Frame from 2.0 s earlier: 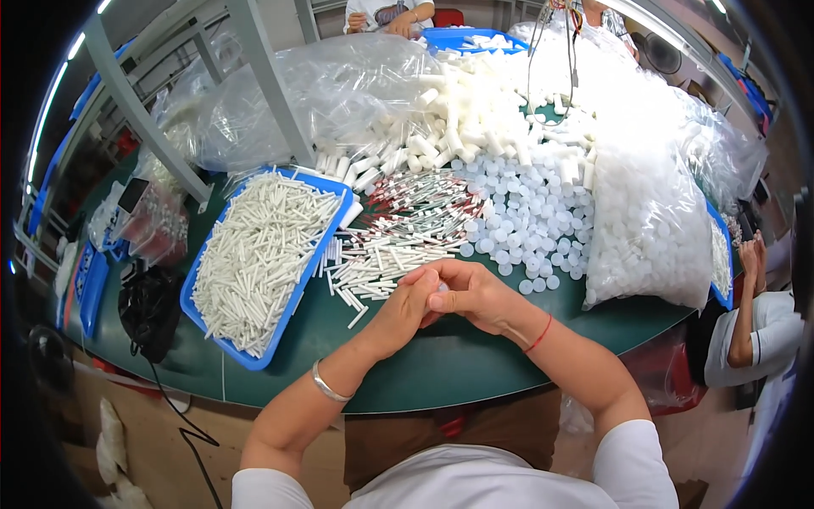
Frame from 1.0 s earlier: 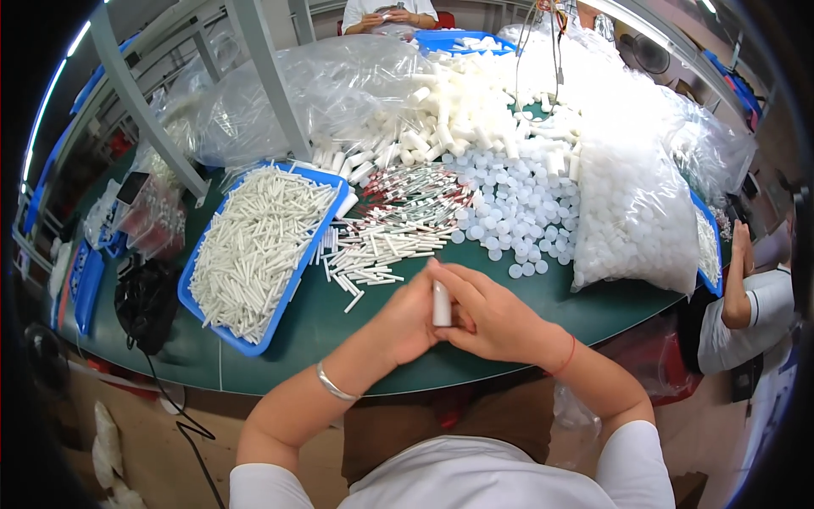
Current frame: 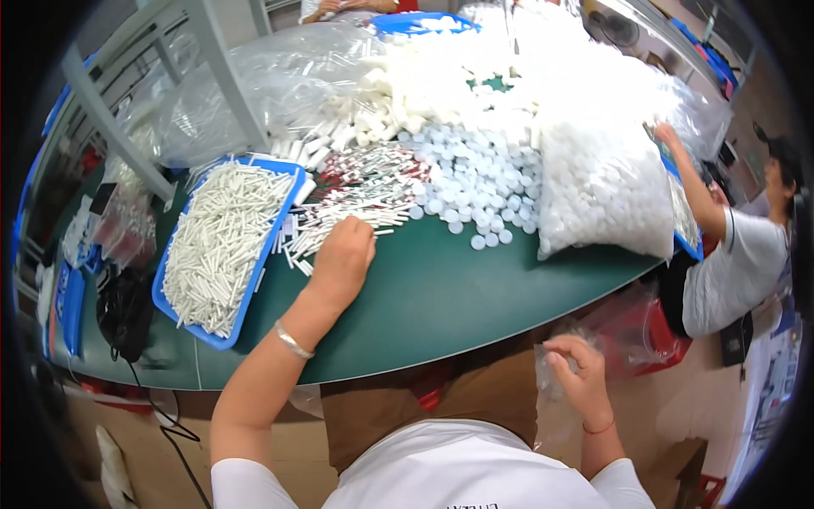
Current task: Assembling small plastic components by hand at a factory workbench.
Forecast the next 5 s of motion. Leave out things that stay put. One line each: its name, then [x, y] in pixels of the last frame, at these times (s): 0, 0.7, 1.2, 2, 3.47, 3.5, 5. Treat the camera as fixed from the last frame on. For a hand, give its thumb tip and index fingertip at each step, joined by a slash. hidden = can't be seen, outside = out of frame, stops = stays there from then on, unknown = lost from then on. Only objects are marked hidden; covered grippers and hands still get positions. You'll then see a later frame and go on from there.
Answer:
thin white tube: hidden hidden [366, 234] hidden [486, 181] [485, 181] [461, 205]
left hand: [371, 241]/[367, 239] [376, 233]/[377, 221] [378, 230]/[384, 224] [414, 247]/[415, 236] [420, 211]/[422, 198] [419, 211]/[422, 198] [424, 220]/[425, 213]
right hand: [549, 358]/[550, 343] [411, 181]/[409, 178] [411, 223]/[410, 216] [432, 250]/[428, 235] [469, 188]/[462, 183] [468, 189]/[461, 184] [441, 216]/[435, 213]

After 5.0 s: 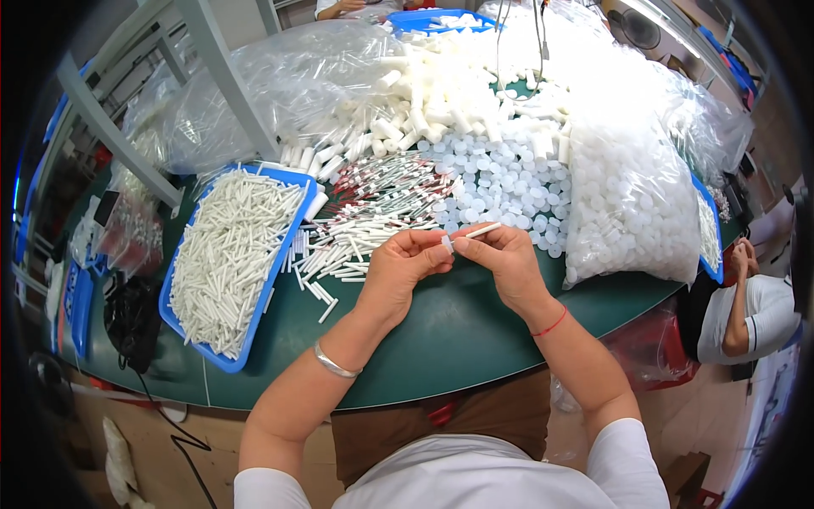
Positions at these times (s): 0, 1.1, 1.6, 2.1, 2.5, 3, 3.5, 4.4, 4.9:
thin white tube: [483, 230] [449, 248] [450, 250] [452, 233] [456, 236] [468, 216] hidden hidden hidden
round translucent cap: [448, 244] [457, 248] [460, 249] [476, 238] [478, 242] [487, 226] hidden hidden hidden
white plastic cylinder: hidden hidden hidden hidden hidden [411, 192] [421, 267] [425, 287] [446, 257]
left hand: [443, 245]/[443, 236] [432, 249]/[434, 238] [438, 255]/[440, 244] [361, 150]/[350, 147] [377, 131]/[381, 127] [403, 203]/[395, 196] [440, 272]/[429, 249] [417, 288]/[416, 282] [419, 276]/[416, 267]
right hand: [461, 242]/[455, 237] [452, 259]/[453, 238] [454, 259]/[451, 237] [469, 243]/[466, 233] [469, 245]/[466, 235] [473, 231]/[474, 221] [441, 257]/[439, 242] [450, 285]/[434, 258] [452, 275]/[450, 251]

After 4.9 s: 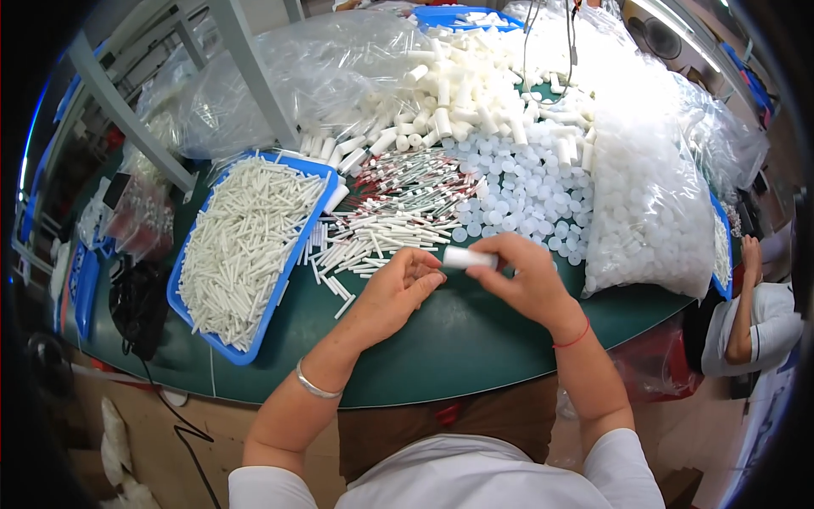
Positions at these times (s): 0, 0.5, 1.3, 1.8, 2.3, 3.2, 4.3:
white plastic cylinder: [468, 258] [450, 292] [457, 300] [448, 306] [449, 309] [553, 421] hidden
left hand: [439, 276]/[436, 266] [453, 292]/[444, 289] [451, 276]/[452, 312] [451, 266]/[460, 309] [442, 263]/[473, 299] [416, 279]/[417, 275] [433, 265]/[434, 249]
right hand: [473, 277]/[473, 252] [466, 301]/[457, 283] [452, 308]/[428, 278] [465, 279]/[426, 271] [456, 344]/[453, 271] [546, 425]/[558, 415] [444, 198]/[443, 194]

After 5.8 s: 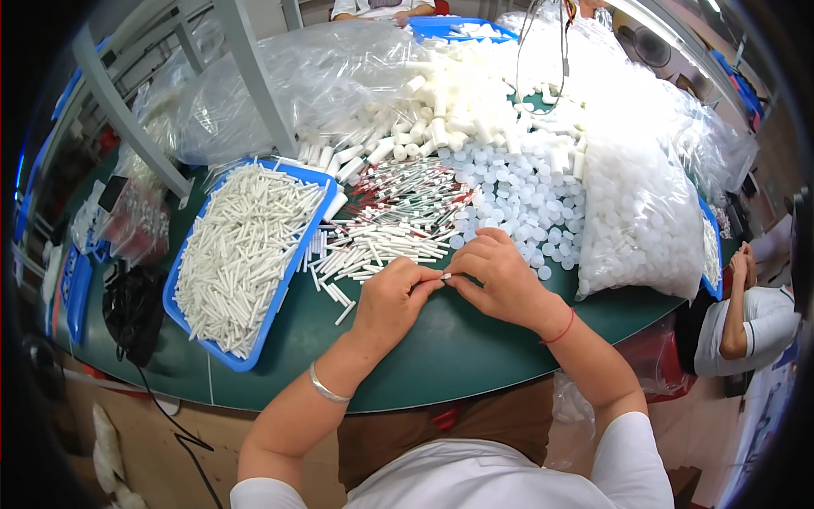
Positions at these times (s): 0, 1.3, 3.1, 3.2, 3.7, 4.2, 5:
thin white tube: [445, 276] [506, 223] [492, 250] [492, 256] [516, 225] hidden hidden
round translucent cap: hidden [464, 251] [461, 255] [461, 261] [490, 224] [498, 227] hidden
left hand: [435, 283]/[434, 273] [457, 255]/[462, 239] [455, 258]/[456, 241] [454, 263]/[458, 251] [463, 195]/[456, 182] [395, 158]/[394, 149] [394, 294]/[403, 285]
right hand: [454, 284]/[457, 277] [485, 240]/[475, 235] [481, 255]/[482, 248] [479, 262]/[479, 255] [499, 231]/[496, 229] [503, 219]/[497, 224] [438, 276]/[438, 274]

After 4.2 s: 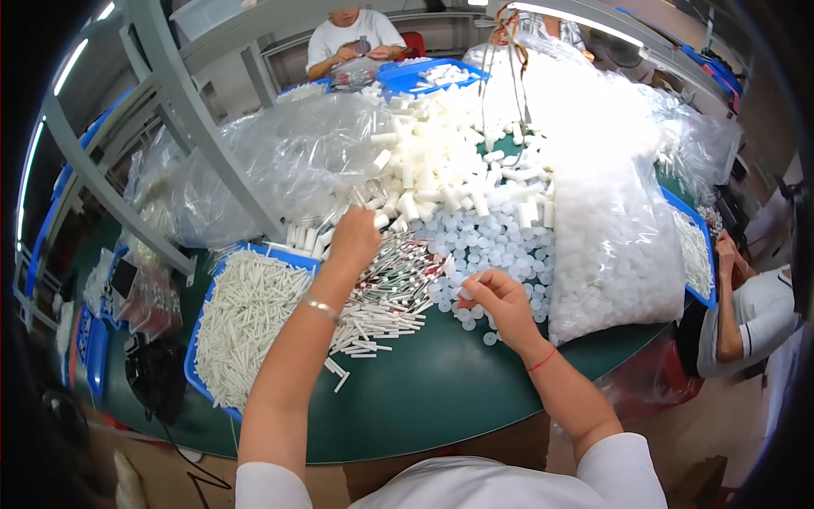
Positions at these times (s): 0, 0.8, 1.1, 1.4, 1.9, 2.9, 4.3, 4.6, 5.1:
white plastic cylinder: [379, 221] hidden hidden hidden [386, 358] [449, 286] [443, 380] [446, 392] [441, 399]
left hand: [370, 232]/[369, 223] [383, 357]/[391, 347] [406, 346]/[401, 349] [404, 348]/[403, 354] [405, 362]/[392, 344] [400, 227]/[399, 201] [432, 367]/[443, 384] [434, 378]/[438, 406] [435, 364]/[448, 398]
right hand: [469, 287]/[464, 290] [412, 348]/[414, 343] [411, 347]/[418, 347] [406, 350]/[415, 347] [412, 363]/[423, 363] [450, 296]/[450, 280] [439, 394]/[433, 370] [438, 406]/[415, 383] [451, 378]/[421, 364]

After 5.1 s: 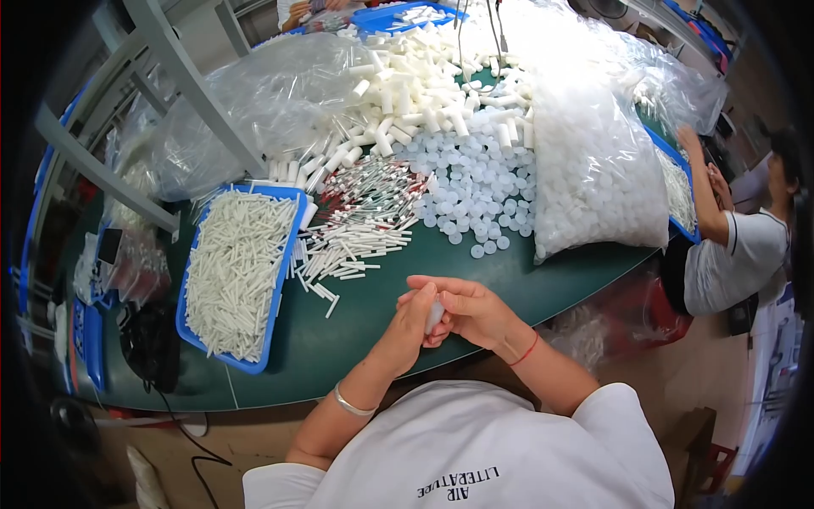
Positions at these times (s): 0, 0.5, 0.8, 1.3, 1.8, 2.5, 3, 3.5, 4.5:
white plastic cylinder: [434, 316] [479, 336] [547, 358] hidden hidden hidden hidden hidden hidden
thin white tube: hidden hidden hidden hidden hidden [358, 263] [356, 259] [370, 257] [390, 259]
red-tipped metal pin: hidden hidden hidden hidden hidden [371, 220] [377, 248] [378, 246] [395, 257]
left hand: [426, 280]/[441, 315] [471, 296]/[498, 329] [449, 325]/[458, 322] [339, 295]/[337, 292] [383, 273]/[381, 268] [369, 254]/[370, 249] [360, 252]/[365, 246] [375, 260]/[372, 253] [389, 268]/[386, 263]
right hand: [443, 291]/[412, 281] [481, 355]/[481, 307] [537, 372]/[554, 342] [539, 357]/[541, 343] [381, 203]/[374, 198] [377, 221]/[374, 217] [379, 251]/[379, 248] [379, 249]/[378, 242] [396, 259]/[395, 257]

